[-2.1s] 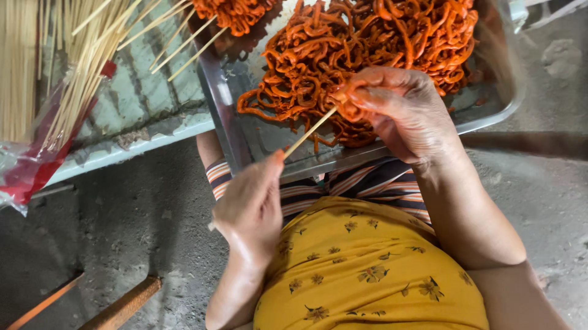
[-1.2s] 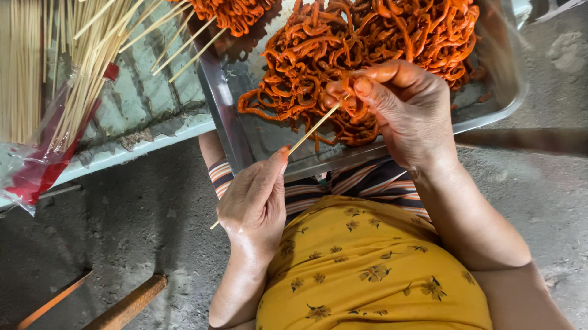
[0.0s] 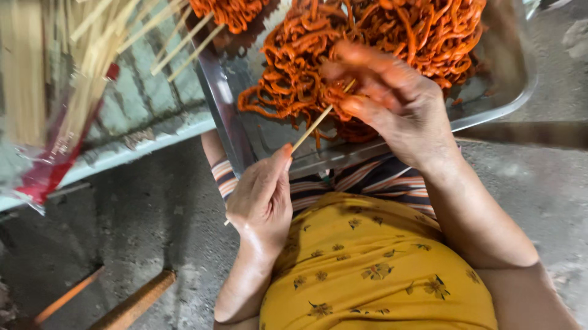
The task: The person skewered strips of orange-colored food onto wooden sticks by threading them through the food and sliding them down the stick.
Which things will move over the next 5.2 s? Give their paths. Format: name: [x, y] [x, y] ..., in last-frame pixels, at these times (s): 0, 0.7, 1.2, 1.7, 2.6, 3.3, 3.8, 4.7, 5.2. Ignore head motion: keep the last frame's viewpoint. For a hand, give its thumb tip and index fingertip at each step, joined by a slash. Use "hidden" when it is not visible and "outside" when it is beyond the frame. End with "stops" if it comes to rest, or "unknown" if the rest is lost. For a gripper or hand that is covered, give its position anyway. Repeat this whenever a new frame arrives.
wooden skewer: [291, 151] [290, 150] [288, 152] [283, 156] [285, 151] [281, 153] [281, 156] [300, 142] [310, 128]
orange food strip: [340, 97] [336, 98] [336, 98] [337, 101] [333, 101] [332, 101] [331, 100] [351, 81] [309, 128]
left hand: [290, 160]/[283, 147] [284, 161]/[279, 150] [281, 162]/[279, 149] [277, 167]/[276, 153] [279, 162]/[275, 149] [278, 162]/[273, 150] [279, 164]/[275, 152] [289, 159]/[287, 145] [291, 159]/[285, 149]
right hand: [353, 104]/[352, 67] [366, 77]/[356, 66] [365, 82]/[359, 71] [361, 88]/[358, 74] [354, 76]/[342, 64] [361, 90]/[355, 72] [355, 97]/[355, 77] [366, 67]/[349, 57] [318, 127]/[304, 123]

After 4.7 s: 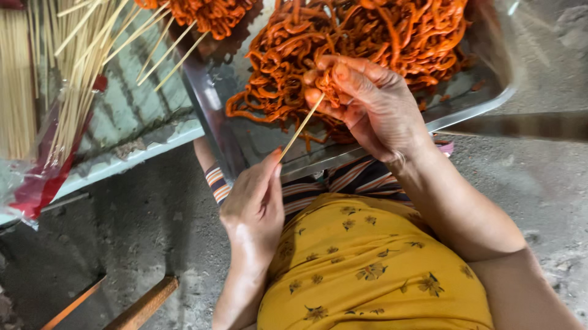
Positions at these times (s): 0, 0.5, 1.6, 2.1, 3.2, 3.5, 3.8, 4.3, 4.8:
wooden skewer: [286, 150] [294, 136] [231, 142] [226, 144] [253, 145] [255, 145] [273, 147] [281, 149] [280, 151]
orange food strip: [332, 87] [293, 137] [230, 156] [223, 160] [248, 160] [247, 161] [260, 167] [274, 162] [270, 164]
orange food strip: hidden hidden [384, 51] [370, 67] [349, 78] [349, 102] [333, 106] [337, 102] [340, 98]
left hand: [276, 167]/[272, 154] [277, 167]/[270, 158] [222, 178]/[211, 172] [217, 181]/[206, 176] [238, 180]/[229, 175] [236, 181]/[227, 175] [244, 184]/[237, 178] [258, 179]/[250, 172] [253, 183]/[248, 174]
right hand: [346, 73]/[329, 63] [301, 135]/[288, 132] [405, 74]/[407, 70] [394, 77]/[372, 58] [342, 99]/[338, 95] [360, 113]/[365, 97] [356, 124]/[353, 98] [346, 66]/[330, 70] [344, 66]/[334, 61]

